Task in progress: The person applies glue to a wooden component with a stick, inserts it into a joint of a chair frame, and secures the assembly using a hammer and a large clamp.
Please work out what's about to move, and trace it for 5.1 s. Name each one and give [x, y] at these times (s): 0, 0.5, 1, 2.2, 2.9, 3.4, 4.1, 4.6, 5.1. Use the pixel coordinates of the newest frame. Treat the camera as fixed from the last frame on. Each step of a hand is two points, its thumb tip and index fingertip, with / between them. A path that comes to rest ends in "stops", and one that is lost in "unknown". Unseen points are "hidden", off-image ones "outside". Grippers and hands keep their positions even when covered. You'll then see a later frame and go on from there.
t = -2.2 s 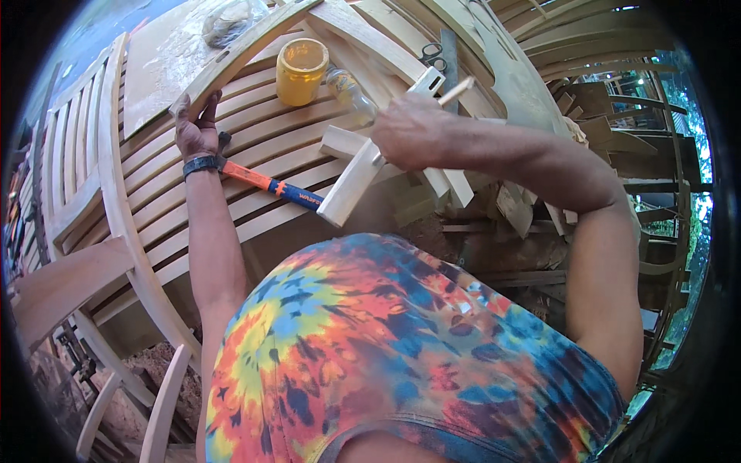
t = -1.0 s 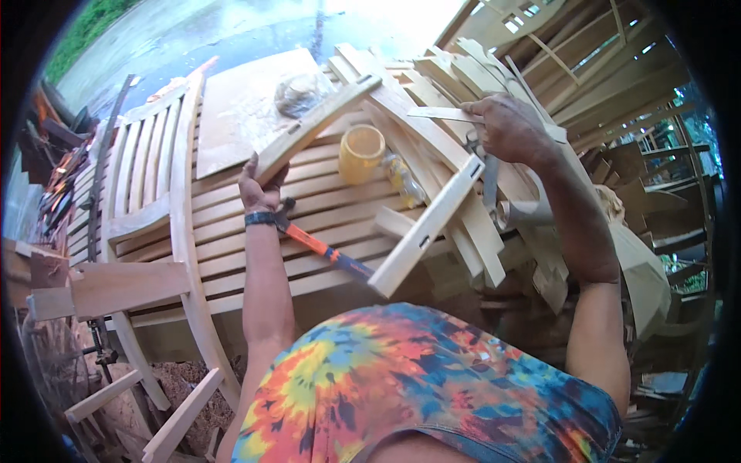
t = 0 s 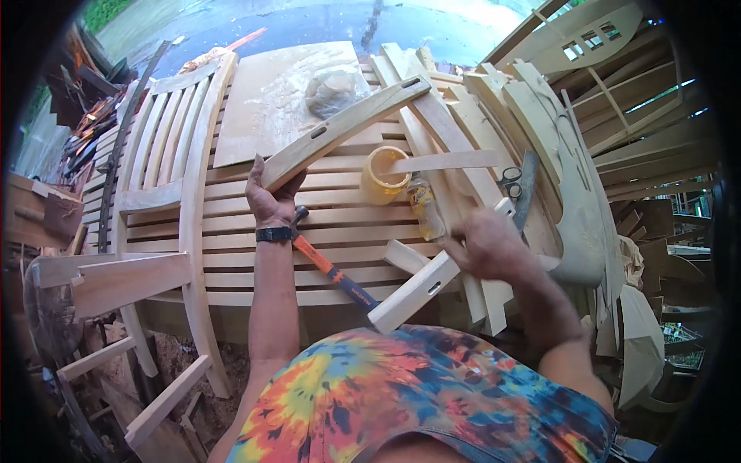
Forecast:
U-shaped wooden chair leg assembly: [454, 139] [547, 118] hidden hidden hidden hidden hidden [40, 330] [44, 319]
left hand: [257, 153]/[276, 151] [273, 128]/[293, 108] unknown
right hand: [445, 235]/[460, 236] [517, 239]/[504, 228] [489, 157]/[477, 123] unknown

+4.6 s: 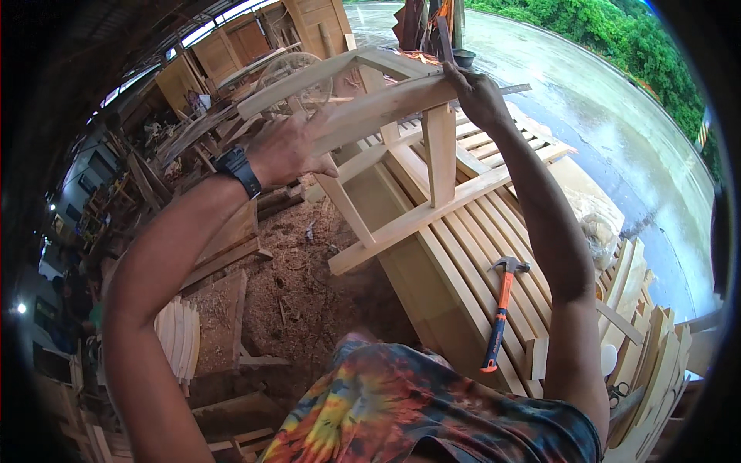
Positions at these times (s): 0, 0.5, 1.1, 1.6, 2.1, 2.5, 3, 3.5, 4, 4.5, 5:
U-shaped wooden chair leg assembly: [396, 69] [406, 75] [407, 67] [393, 68] [409, 73] [427, 75] [428, 73] [427, 74] [422, 74] [414, 71] [402, 75]
orange and blue claw hammer: [502, 308] [502, 308] [502, 308] [505, 300] [521, 292] [541, 235] [380, 31] [362, 31] [331, 28] [453, 31] [472, 154]
left hand: [334, 170]/[331, 102] [331, 169]/[332, 103] [366, 113]/[364, 74] [282, 83]/[274, 66] [291, 97]/[296, 81] [297, 94]/[303, 87] [301, 96]/[307, 92] [302, 97]/[305, 94] [304, 99]/[308, 101] [303, 92]/[309, 69] [386, 133]/[386, 93]
right hand: [447, 62]/[445, 65] [450, 69]/[447, 77] [491, 209]/[501, 198] [499, 315]/[512, 300] [521, 312]/[528, 305] [548, 272]/[559, 254] [411, 43]/[417, 34] [362, 34]/[355, 26] [350, 31]/[312, 18] [409, 15]/outside [446, 140]/[456, 138]

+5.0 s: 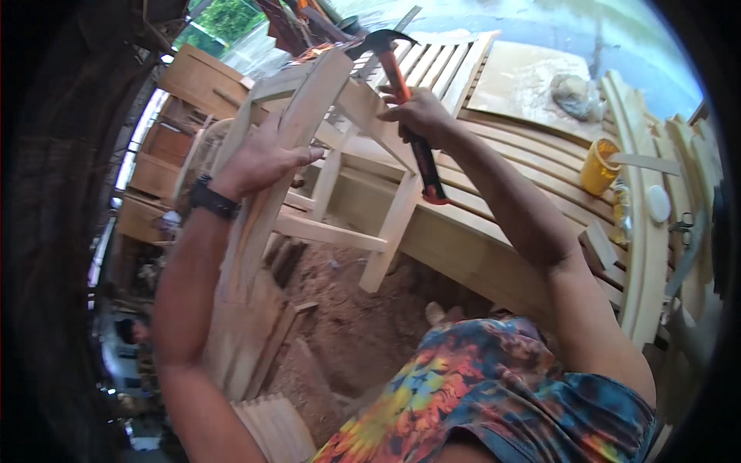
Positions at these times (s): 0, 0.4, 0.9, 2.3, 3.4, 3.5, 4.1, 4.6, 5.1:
U-shaped wooden chair leg assembly: [289, 87] [282, 121] [262, 163] [247, 185] [259, 178] [261, 176] [257, 176] [265, 175] [282, 118]
orange and blue claw hammer: [408, 106] [401, 130] [402, 218] [362, 212] [378, 204] [388, 234] [368, 260] [364, 255] [425, 198]
left hand: [316, 148]/[292, 113] [293, 146]/[282, 117] [287, 121]/[281, 133] [263, 112]/[263, 122] [280, 116]/[275, 137] [279, 117]/[275, 136] [277, 114]/[272, 134] [287, 109]/[281, 128] [270, 106]/[283, 137]
right hand: [378, 110]/[386, 100] [350, 123]/[364, 126] [375, 230]/[375, 215] [346, 224]/[334, 201] [362, 224]/[348, 197] [374, 255]/[356, 227] [358, 266]/[333, 261] [360, 258]/[338, 252] [408, 230]/[389, 202]

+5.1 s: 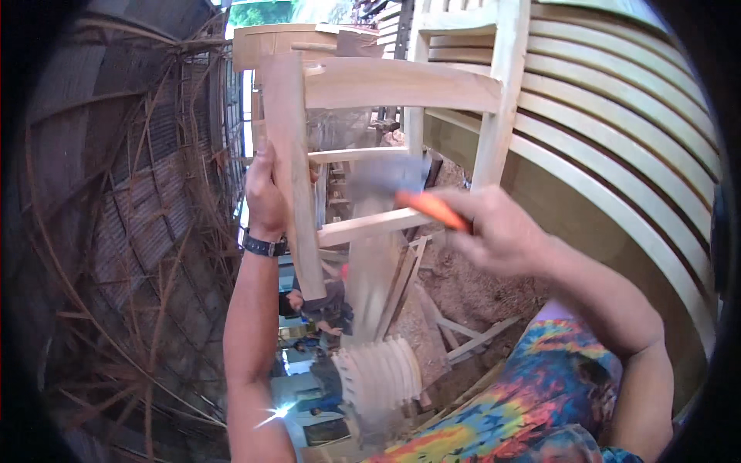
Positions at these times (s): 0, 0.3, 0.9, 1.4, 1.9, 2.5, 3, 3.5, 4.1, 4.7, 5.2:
U-shaped wooden chair leg assembly: [287, 133] [275, 128] [259, 136] [260, 135] [261, 131] [266, 125] [326, 60] [333, 41] [336, 35] [333, 40] [337, 32]
orange and blue claw hammer: [446, 214] [482, 96] [430, 158] [429, 149] [429, 136] [432, 115] [83, 224] [95, 239] [107, 233] [125, 258] [173, 132]
left hand: [262, 136]/[302, 144] [258, 125]/[303, 132] [248, 123]/[295, 128] [250, 120]/[296, 128] [307, 138]/[300, 135] [314, 129]/[305, 131] [330, 130]/[308, 129] [337, 119]/[303, 116] [345, 119]/[310, 119] [349, 115]/[315, 118] [345, 116]/[317, 117]
right hand: [453, 231]/[427, 198] [447, 99]/[457, 89] [441, 152]/[404, 128] [440, 143]/[398, 113] [428, 139]/[392, 103] [421, 130]/[399, 95] [237, 25]/[202, 40] [200, 40]/[185, 75] [222, 35]/[210, 72] [227, 51]/[215, 85] [245, 43]/[234, 64]

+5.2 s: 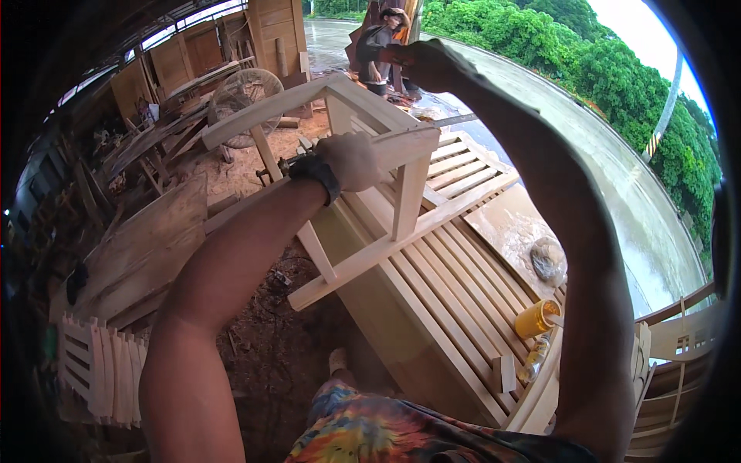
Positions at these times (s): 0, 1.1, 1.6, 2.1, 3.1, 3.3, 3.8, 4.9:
U-shaped wooden chair leg assembly: [370, 104] [381, 114] [385, 123] [380, 120] [297, 115] [315, 107] [328, 118] [343, 143]
wooden chair frame with slatted back: [417, 197] [417, 197] [384, 186] [383, 194] [416, 221] [421, 212] [426, 215] [411, 204]
orange and blue claw hammer: [411, 58] [459, 311] stops
long metal bar clamp: [446, 122] [446, 122] [446, 122] [446, 122] [446, 122] [446, 122] [336, 136] [339, 128]
left hand: [393, 178]/[359, 147] [180, 114]/[183, 114] [202, 121]/[214, 126] [211, 146]/[210, 137] [273, 196]/[280, 212] [269, 189]/[271, 199] [292, 169]/[284, 160] [304, 124]/[296, 133]
right hand: [413, 74]/[385, 60] [459, 294]/[464, 291] [452, 172]/[451, 166] [392, 225]/[418, 204] [391, 123]/[414, 98] [412, 117]/[429, 91] [396, 122]/[407, 107] [321, 58]/[331, 55]

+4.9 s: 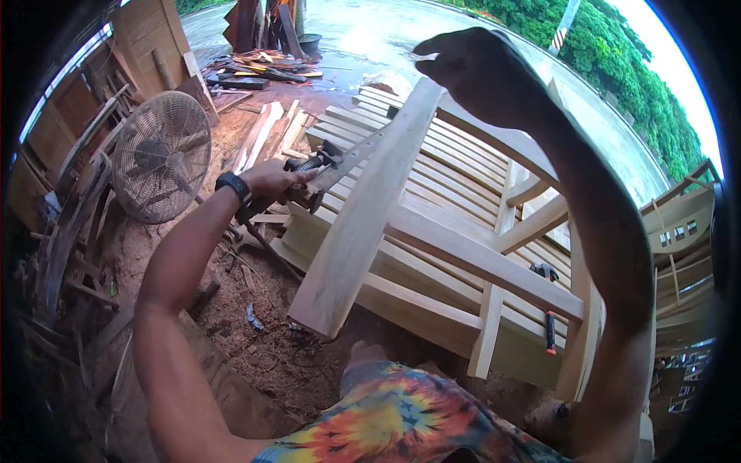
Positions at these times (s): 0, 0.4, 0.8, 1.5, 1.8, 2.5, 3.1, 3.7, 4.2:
U-shaped wooden chair leg assembly: [382, 179] [390, 194] [408, 157] stops
wooden chair frame with slatted back: [498, 237] [499, 235] [513, 230] stops
long metal bar clamp: [353, 154] [356, 164] [370, 170] [385, 176] [399, 169] [376, 155] [270, 81] [87, 301] [193, 427]
left hand: [315, 172]/[298, 186] [322, 188]/[305, 201] [303, 237]/[295, 235] [388, 148]/[380, 142] [417, 134]/[399, 133] [398, 103]/[407, 116] [262, 38]/[284, 56] unknown
right hand: [422, 67]/[423, 56] [437, 106]/[438, 83] [606, 280]/[612, 236] [485, 421]/[517, 366] [431, 414]/[450, 386] [385, 407]/[397, 396] [380, 351]/[381, 341] [395, 397]/[383, 366] [362, 461]/[358, 388]

